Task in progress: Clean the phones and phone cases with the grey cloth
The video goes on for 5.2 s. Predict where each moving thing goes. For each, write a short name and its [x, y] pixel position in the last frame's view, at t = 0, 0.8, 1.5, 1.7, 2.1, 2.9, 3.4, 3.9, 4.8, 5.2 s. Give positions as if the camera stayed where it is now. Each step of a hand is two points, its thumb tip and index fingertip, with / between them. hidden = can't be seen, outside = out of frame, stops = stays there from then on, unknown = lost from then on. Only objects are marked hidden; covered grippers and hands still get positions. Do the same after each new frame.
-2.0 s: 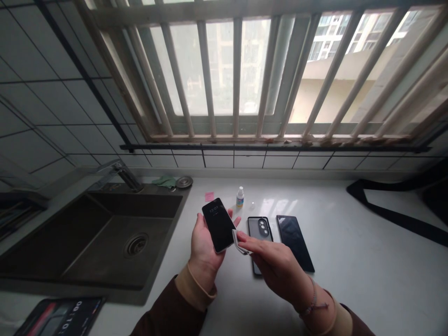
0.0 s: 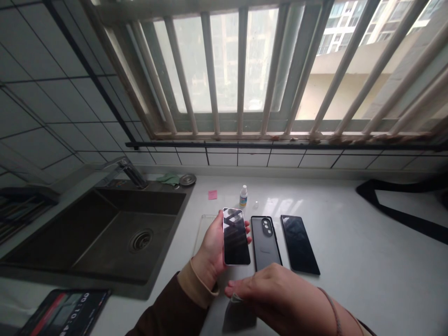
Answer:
smartphone with light-coloured edges: [236, 236] [242, 249] [237, 239] [239, 240] [243, 250] [234, 234] [244, 247] [248, 255] [243, 248] [233, 236]
grey cloth: hidden [246, 232] [247, 316] [251, 270] [253, 228] [250, 307] [276, 220] [243, 237] [266, 221] [236, 250]
left hand: [224, 211]/[243, 218] [239, 218]/[260, 226] [228, 212]/[249, 221] [233, 213]/[255, 226] [239, 217]/[258, 225] [221, 208]/[241, 213] [234, 214]/[258, 223] [241, 217]/[265, 226] [236, 214]/[256, 223] [225, 210]/[244, 217]

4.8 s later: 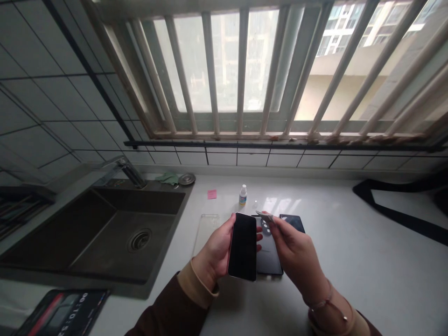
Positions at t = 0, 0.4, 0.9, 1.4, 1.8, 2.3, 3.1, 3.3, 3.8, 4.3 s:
smartphone with light-coloured edges: [244, 246] [233, 235] [230, 229] [233, 231] [236, 233] [233, 230] [223, 227] [222, 226] [220, 226] [249, 267]
grey cloth: [266, 220] [237, 249] [254, 245] [246, 251] [248, 249] [264, 230] [248, 232] [242, 239] [257, 244] [253, 232]
left hand: [237, 213]/[256, 222] [225, 209]/[244, 216] [218, 205]/[238, 208] unknown
right hand: [270, 229]/[262, 216] [251, 260]/[231, 252] [261, 239]/[250, 240] [252, 243]/[243, 246] [254, 240]/[244, 237] [272, 222]/[261, 216] [252, 248]/[244, 230] [250, 258]/[239, 239] [265, 236]/[250, 231] [262, 240]/[251, 230]

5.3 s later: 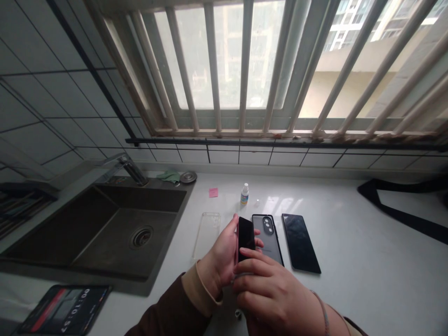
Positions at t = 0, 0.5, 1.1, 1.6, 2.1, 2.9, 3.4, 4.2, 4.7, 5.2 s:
smartphone with light-coloured edges: [246, 248] [236, 237] [239, 239] stops
grey cloth: [235, 283] [265, 246] [255, 249] [251, 248] [248, 244] [247, 242] [247, 242] [263, 231] [272, 230] [274, 230]
left hand: [236, 214]/[259, 232] [223, 207]/[246, 216] [241, 220]/[235, 216] [242, 229]/[236, 225] [241, 228]/[234, 227] [241, 229]/[234, 228] [241, 229]/[234, 228] [246, 227]/[238, 213] [258, 237]/[258, 235] [251, 229]/[248, 232]
right hand: [246, 303]/[236, 315] [266, 234]/[258, 235] [255, 235]/[246, 234] [249, 238]/[243, 230] [247, 240]/[239, 235] [247, 240]/[240, 238] [248, 240]/[242, 241] [262, 231]/[262, 239] [278, 235]/[276, 239] [275, 230]/[272, 231]

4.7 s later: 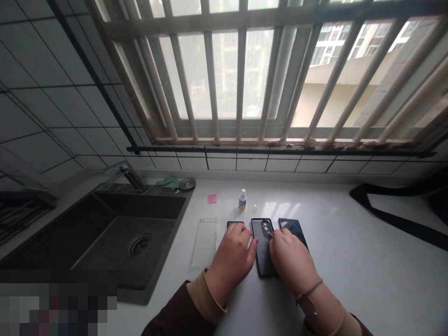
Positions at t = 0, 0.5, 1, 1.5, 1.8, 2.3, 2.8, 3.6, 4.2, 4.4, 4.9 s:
grey cloth: [270, 234] [272, 234] [264, 239] [265, 239] [270, 226] [264, 224] [258, 224] [235, 264] [273, 219] [250, 230] [239, 253]
black-rimmed translucent phone case: [265, 247] [261, 243] [248, 238] [245, 238] [243, 239] [255, 257] [255, 256] [240, 241] [250, 253] [251, 256] [242, 242]
left hand: [256, 241]/[256, 239] [249, 233]/[246, 236] [239, 220]/[248, 226] [232, 213]/[256, 215] [229, 213]/[254, 218] [251, 229]/[271, 234] [252, 230]/[268, 234] [235, 220]/[251, 222] [246, 225]/[265, 231] [249, 228]/[266, 231] [238, 219]/[259, 228]
right hand: [275, 239]/[274, 244] [272, 234]/[269, 235] [267, 230]/[260, 230] [267, 225]/[258, 225] [277, 217]/[267, 221] [269, 228]/[263, 222] [265, 234]/[254, 225] [240, 270]/[230, 273] [274, 222]/[269, 215] [259, 239]/[247, 229] [246, 262]/[234, 261]

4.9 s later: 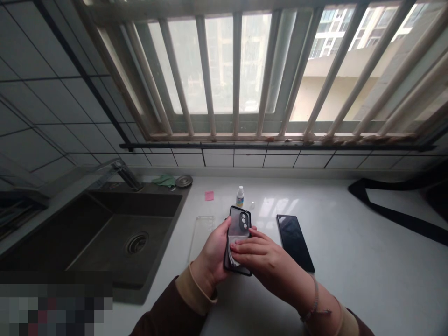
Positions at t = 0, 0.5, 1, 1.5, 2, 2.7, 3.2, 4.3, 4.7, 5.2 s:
grey cloth: [236, 252] [268, 221] [246, 233] [230, 272] [241, 258] [241, 241] [237, 265] [239, 247] [242, 252] [242, 234]
black-rimmed translucent phone case: [239, 241] [242, 244] [249, 256] [241, 248] [235, 241] [241, 255] [235, 244] [235, 245] [231, 237] [239, 243]
left hand: [235, 217]/[256, 226] [236, 217]/[255, 222] [247, 226]/[266, 232] [242, 222]/[258, 235] [232, 217]/[249, 224] [241, 223]/[256, 230] [234, 218]/[246, 227] [231, 216]/[246, 225] [222, 211]/[241, 219] [232, 215]/[243, 219]
right hand: [243, 260]/[230, 260] [276, 218]/[265, 215] [253, 240]/[242, 235] [237, 274]/[227, 279] [253, 251]/[248, 261] [249, 251]/[236, 248] [247, 270]/[240, 278] [247, 256]/[236, 257] [253, 246]/[246, 251] [251, 243]/[239, 237]

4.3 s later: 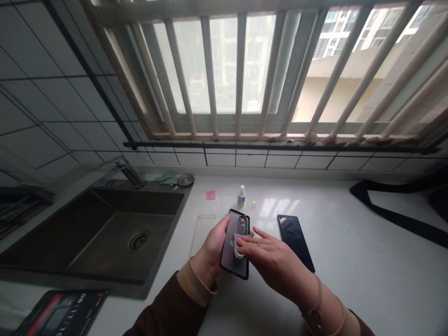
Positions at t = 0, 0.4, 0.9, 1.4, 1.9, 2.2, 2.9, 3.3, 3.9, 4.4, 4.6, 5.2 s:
grey cloth: [240, 245] [244, 250] [243, 233] [251, 243] [249, 224] [243, 233] [247, 228] [248, 231] [241, 257] [268, 221] [267, 220] [267, 227]
black-rimmed translucent phone case: [236, 244] [232, 235] [240, 241] [235, 237] [246, 254] [241, 246] [245, 260] [244, 250] [230, 234] [239, 246] [246, 254] [251, 259]
left hand: [233, 215]/[247, 224] [224, 210]/[242, 217] [234, 213]/[244, 218] [229, 211]/[246, 222] [243, 220]/[258, 225] [236, 215]/[251, 226] [240, 221]/[259, 233] [238, 217]/[254, 227] [218, 207]/[239, 218] [246, 220]/[250, 218] [255, 227]/[258, 223] [261, 233]/[266, 227]
right hand: [248, 254]/[237, 255] [254, 245]/[247, 249] [252, 241]/[240, 236] [256, 232]/[249, 239] [258, 234]/[245, 227] [255, 238]/[244, 237] [263, 239]/[245, 231] [259, 239]/[247, 237] [252, 255]/[240, 261] [273, 218]/[266, 214] [272, 220]/[268, 214] [268, 228]/[263, 224]

